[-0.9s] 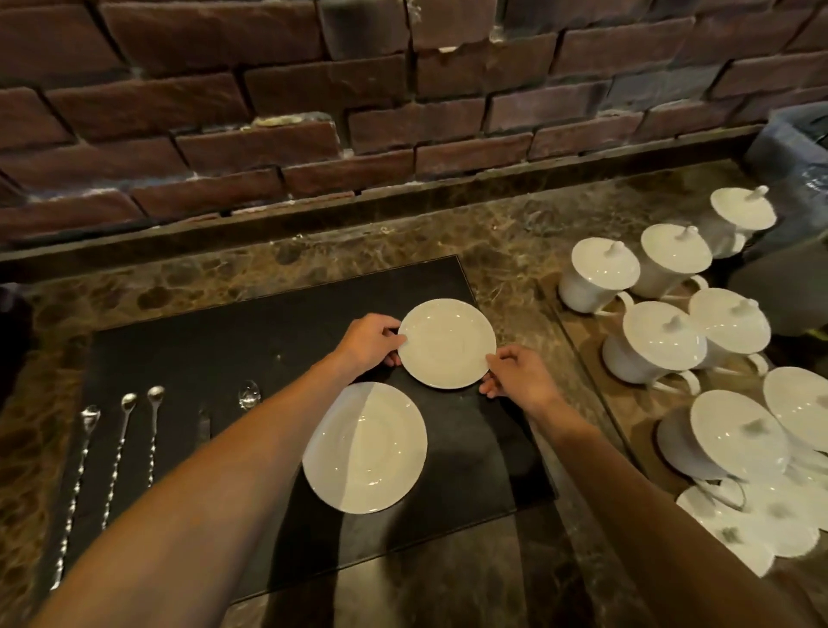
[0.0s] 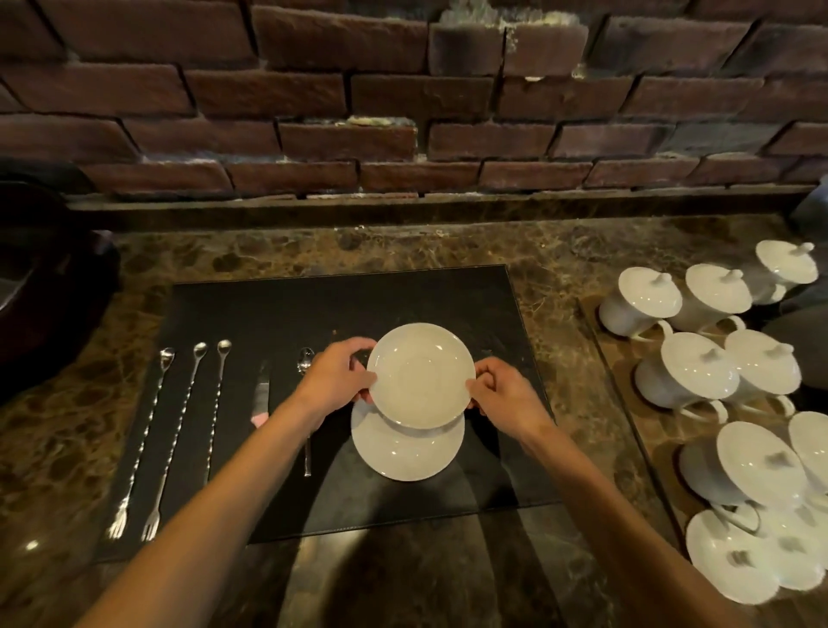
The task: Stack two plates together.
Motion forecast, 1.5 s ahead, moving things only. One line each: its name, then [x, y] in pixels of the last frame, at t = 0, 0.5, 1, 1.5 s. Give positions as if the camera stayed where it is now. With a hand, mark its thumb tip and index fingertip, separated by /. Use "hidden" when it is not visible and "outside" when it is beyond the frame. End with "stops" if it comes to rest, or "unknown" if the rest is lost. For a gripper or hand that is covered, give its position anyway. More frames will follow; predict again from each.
small white plate: [420, 375] [404, 412] [406, 417] [407, 419]
left hand: [373, 376]/[377, 343] [357, 419]/[357, 386] [360, 426]/[364, 391] [361, 421]/[368, 420]
right hand: [471, 378]/[466, 378] [449, 407]/[448, 394] [452, 414]/[461, 409] [449, 414]/[449, 410]

